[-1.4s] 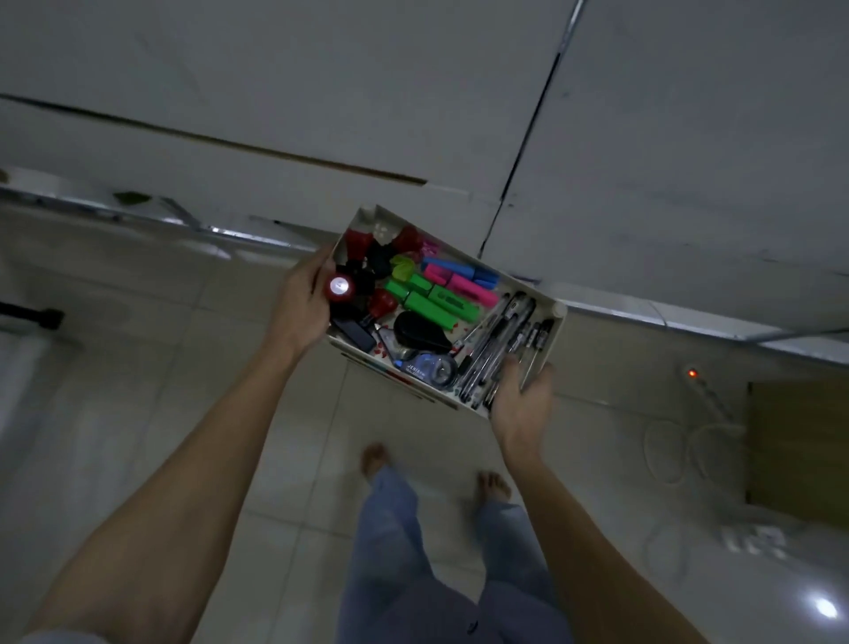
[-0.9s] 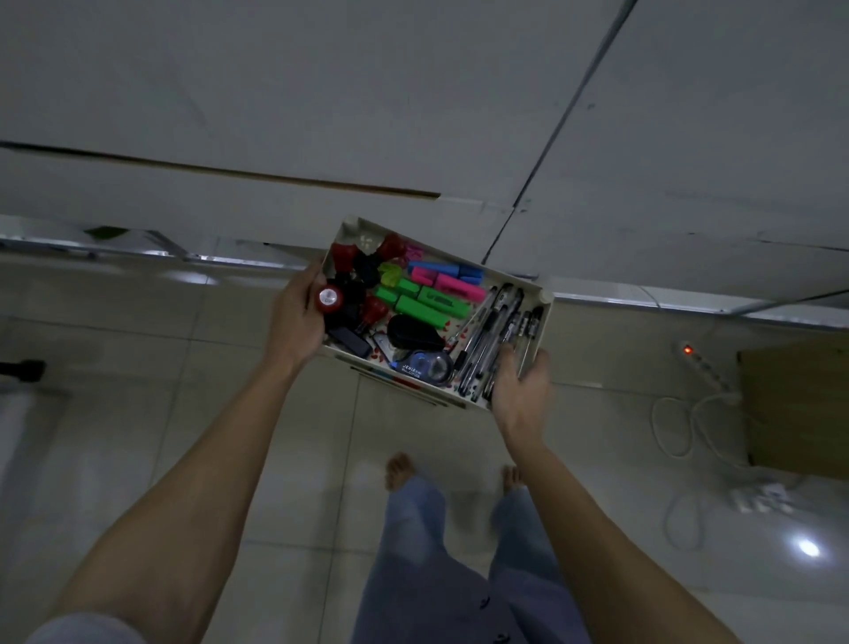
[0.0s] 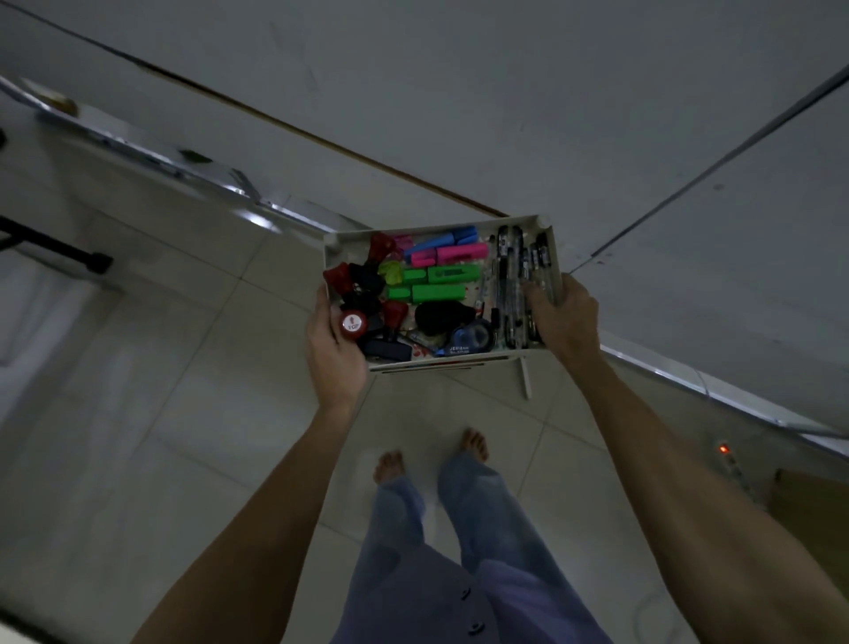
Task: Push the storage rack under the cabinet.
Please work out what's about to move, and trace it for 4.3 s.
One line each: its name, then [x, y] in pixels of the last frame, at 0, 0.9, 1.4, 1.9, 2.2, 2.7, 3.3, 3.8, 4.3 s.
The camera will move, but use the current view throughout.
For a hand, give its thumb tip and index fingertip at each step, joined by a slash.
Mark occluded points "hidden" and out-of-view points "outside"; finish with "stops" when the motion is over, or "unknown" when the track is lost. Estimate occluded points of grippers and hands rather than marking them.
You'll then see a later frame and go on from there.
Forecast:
white tiered storage rack with stationery: [440, 296] [513, 264] [484, 243] [489, 238] [487, 237] [477, 252] [463, 286] [465, 287] [458, 296]
left hand: [335, 308]/[328, 280] [437, 198]/[443, 179] [401, 183]/[406, 163] [399, 169]/[401, 160] [401, 176]/[407, 165] [373, 331]/[381, 323] [415, 327]/[421, 321] [433, 323]/[434, 317] [408, 322]/[393, 308]
right hand: [531, 282]/[539, 302] [596, 302]/[608, 308] [565, 251]/[574, 269] [576, 241]/[576, 262] [592, 242]/[569, 263] [519, 375]/[522, 369] [468, 347]/[471, 339] [476, 342]/[479, 336] [486, 352]/[492, 349]

